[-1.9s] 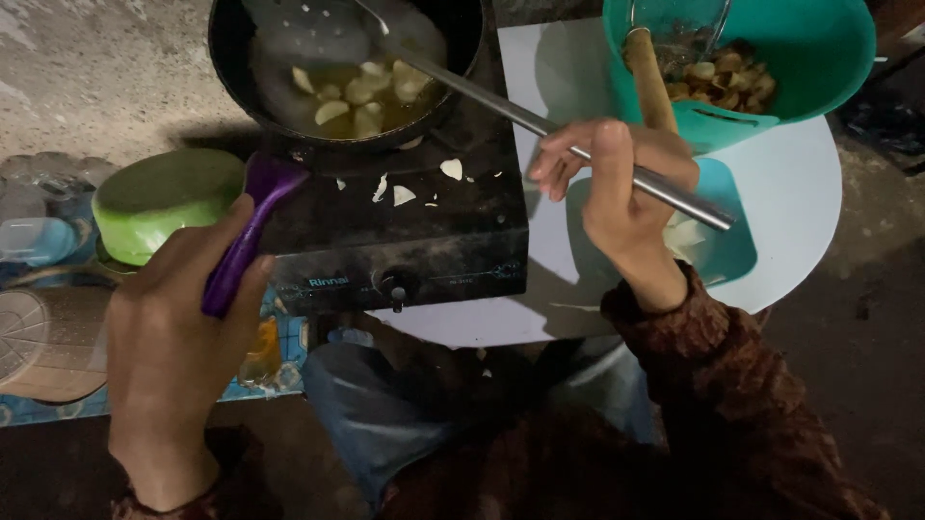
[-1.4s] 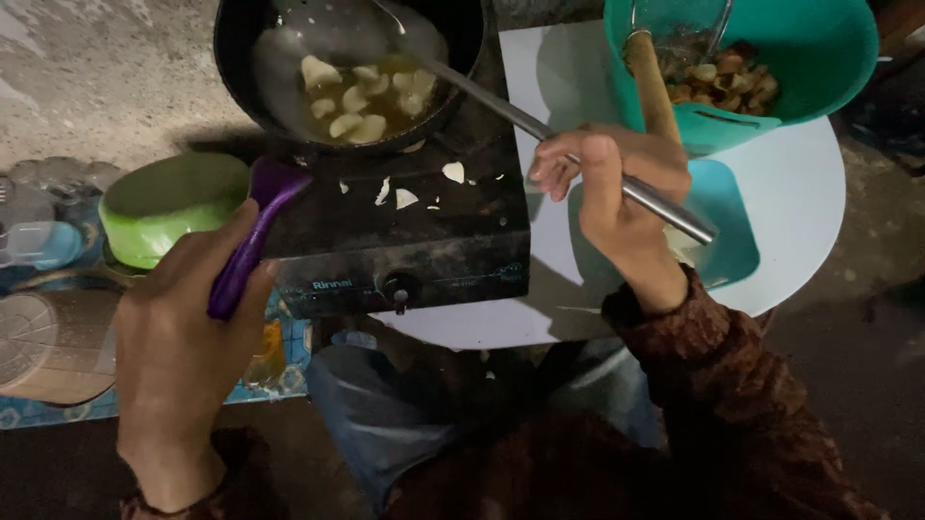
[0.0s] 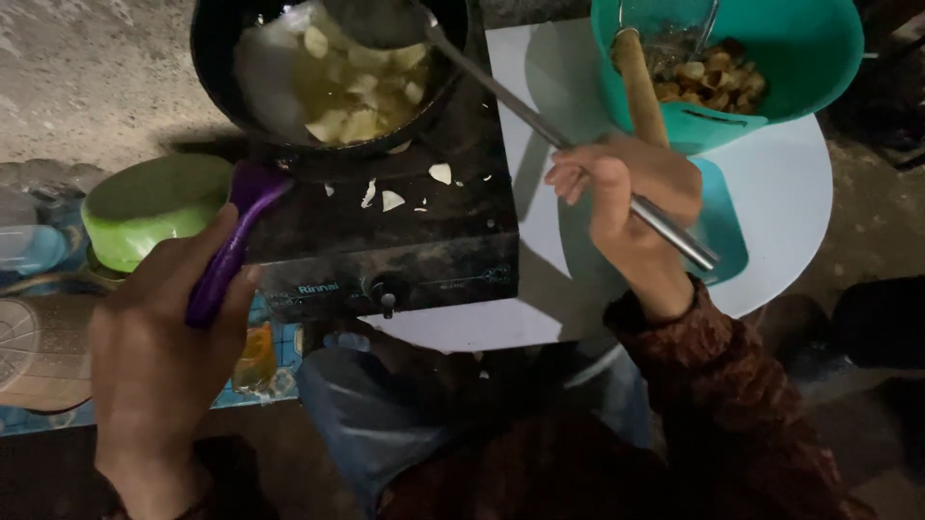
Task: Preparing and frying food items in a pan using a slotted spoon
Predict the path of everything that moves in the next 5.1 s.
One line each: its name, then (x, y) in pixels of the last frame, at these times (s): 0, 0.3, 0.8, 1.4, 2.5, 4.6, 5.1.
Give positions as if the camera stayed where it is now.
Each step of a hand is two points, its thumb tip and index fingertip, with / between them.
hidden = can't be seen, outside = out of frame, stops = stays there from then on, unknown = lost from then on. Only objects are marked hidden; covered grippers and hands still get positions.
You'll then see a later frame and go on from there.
long metal slotted spoon: (509, 101) (519, 90) (514, 118) (498, 134) (494, 118) (490, 122) (480, 134)
right hand: (592, 180)/(578, 168) (598, 164)/(605, 148) (645, 163)/(578, 163) (634, 176)/(628, 163) (604, 162)/(556, 165) (635, 184)/(569, 180) (585, 177)/(547, 171)

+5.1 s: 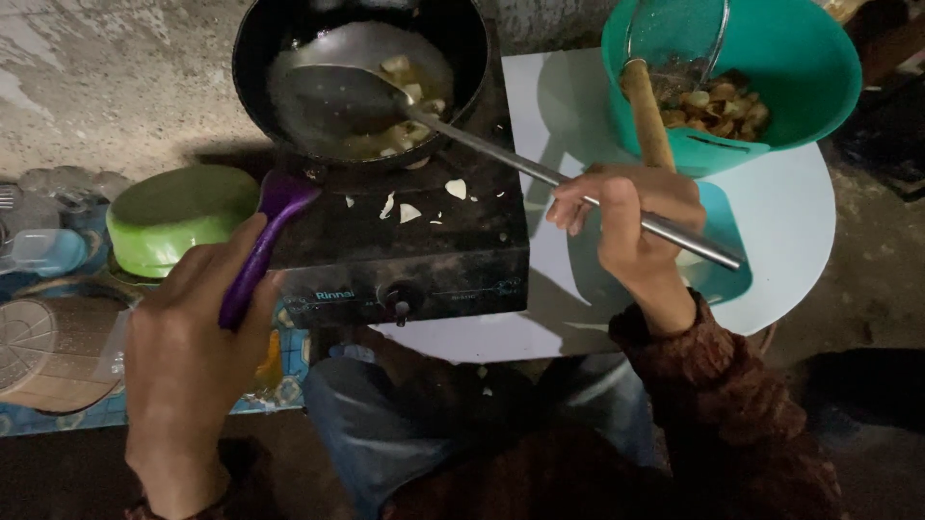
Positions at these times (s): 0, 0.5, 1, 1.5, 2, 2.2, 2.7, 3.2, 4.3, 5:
long metal slotted spoon: (499, 153) (513, 120) (538, 91) (517, 132) (515, 140) (523, 116) (518, 122) (503, 149) (508, 118) (537, 133)
black frying pan with purple handle: (358, 82) (356, 83) (356, 82) (358, 82) (359, 84) (358, 82) (357, 81) (357, 82) (359, 81) (378, 39)
left hand: (281, 282)/(259, 218) (276, 278)/(259, 217) (275, 279)/(259, 219) (276, 278)/(261, 221) (275, 281)/(259, 220) (276, 279)/(258, 221) (274, 279)/(258, 219) (277, 278)/(257, 216) (282, 265)/(242, 210) (349, 148)/(351, 157)
right hand: (596, 195)/(561, 190) (599, 156)/(564, 160) (606, 161)/(577, 165) (608, 164)/(568, 178) (594, 180)/(566, 186) (597, 168)/(571, 178) (592, 167)/(560, 174) (609, 181)/(565, 188) (573, 160)/(555, 152) (581, 178)/(593, 153)

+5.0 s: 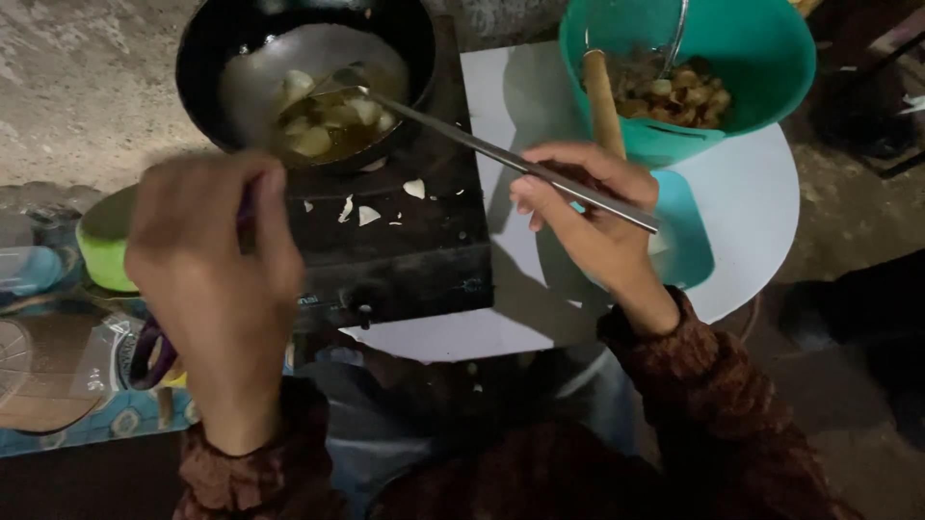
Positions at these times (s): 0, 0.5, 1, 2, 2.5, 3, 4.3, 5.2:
long metal slotted spoon: (470, 140) (503, 127) (435, 92) (469, 122) (457, 125) (433, 123) (445, 165) (442, 149)
wire strainer with wooden handle: (596, 62) (596, 62) (596, 62) (572, 51) (613, 17) outside (348, 54) (130, 89)
left hand: (271, 167)/(275, 175) (508, 72)/(487, 96) (615, 60)/(574, 95) (589, 124)/(592, 34) (573, 108)/outside (574, 93)/(582, 35) (317, 228)/(300, 163) (150, 256)/(83, 191)
right hand: (516, 182)/(526, 157) (579, 196)/(596, 161) (606, 202)/(621, 165) (598, 221)/(609, 191) (591, 212)/(602, 189) (573, 202)/(585, 178) (484, 197)/(490, 185) (512, 185)/(504, 196)

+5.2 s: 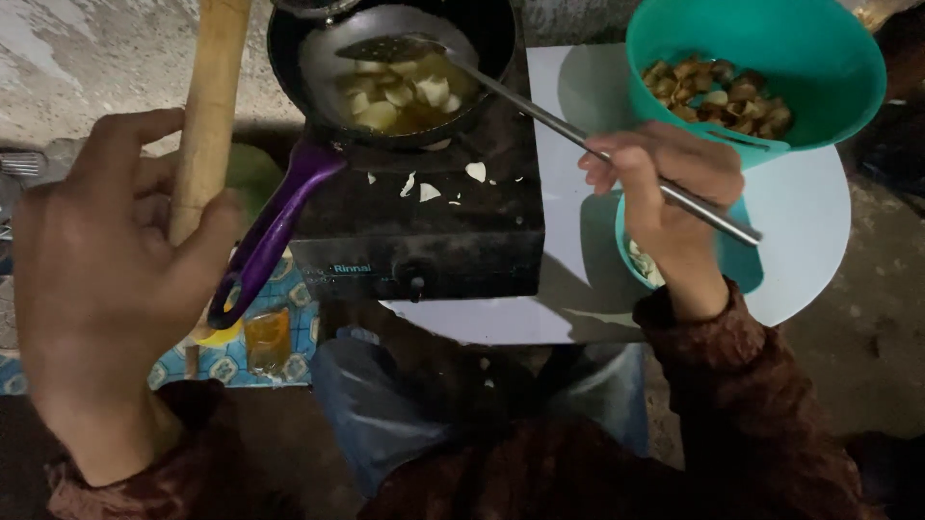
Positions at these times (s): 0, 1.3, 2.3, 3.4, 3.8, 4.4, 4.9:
long metal slotted spoon: (541, 116) (552, 102) (551, 119) (560, 113) (562, 111) (548, 109) (579, 98)
wire strainer with wooden handle: (223, 22) (197, 23) (186, 20) (188, 15) (185, 15) (179, 18) (156, 16)
left hand: (240, 193)/(184, 116) (125, 112)/(86, 88) (119, 110)/(91, 75) (148, 137)/(103, 91) (144, 144)/(103, 98) (137, 144)/(86, 105) (110, 141)/(112, 118)
right hand: (615, 158)/(595, 171) (610, 140)/(635, 137) (665, 168)/(612, 158) (664, 136)/(610, 143) (704, 138)/(692, 143) (649, 152)/(648, 153) (674, 151)/(652, 146)

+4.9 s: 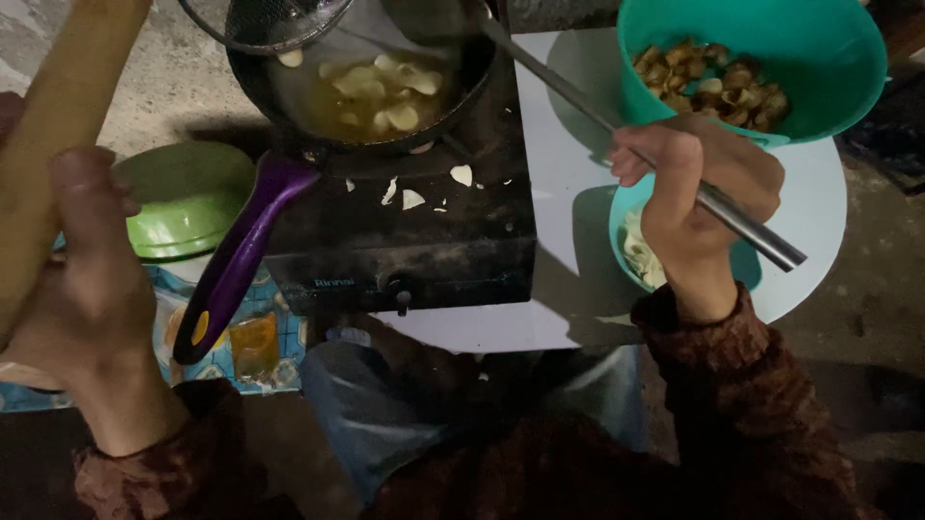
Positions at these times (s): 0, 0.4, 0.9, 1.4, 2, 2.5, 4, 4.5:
long metal slotted spoon: (574, 95) (559, 111) (571, 104) (580, 106) (562, 124) (609, 112) (604, 98) (589, 105)
wire strainer with wooden handle: (107, 20) (110, 16) (123, 18) (169, 19) (172, 20) (154, 20) (167, 22) (168, 21)
left hand: (64, 161)/(66, 135) (57, 162)/(97, 160) (94, 146)/(76, 100) (77, 153)/(42, 118) (61, 151)/(31, 117) (61, 146)/(52, 127) (71, 153)/(64, 134) (119, 155)/(73, 118)
right hand: (676, 152)/(653, 145) (688, 153)/(647, 151) (712, 160)/(702, 156) (703, 163)/(694, 160) (609, 143)/(613, 128) (689, 128)/(649, 138) (678, 159)/(708, 138) (646, 143)/(616, 138)

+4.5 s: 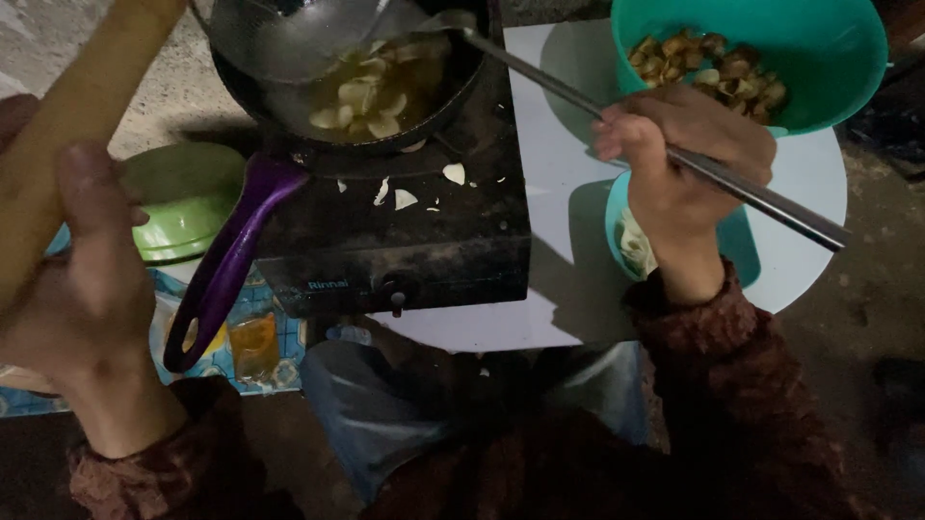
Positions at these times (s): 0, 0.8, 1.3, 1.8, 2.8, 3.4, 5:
long metal slotted spoon: (578, 100) (566, 115) (564, 101) (541, 124) (549, 118) (589, 100) (586, 112)
wire strainer with wooden handle: (142, 20) (123, 24) (128, 19) (133, 21) (124, 26) (152, 26) (128, 26)
left hand: (96, 159)/(46, 122) (50, 161)/(43, 142) (52, 168)/(15, 127) (54, 167)/(75, 159) (55, 171)/(61, 156) (36, 171)/(114, 209) (49, 181)/(92, 197)
right hand: (636, 138)/(607, 133) (625, 141)/(596, 140) (604, 120)/(591, 139) (560, 161)/(557, 160) (617, 155)/(620, 153) (678, 165)/(632, 140) (675, 167)/(670, 150)

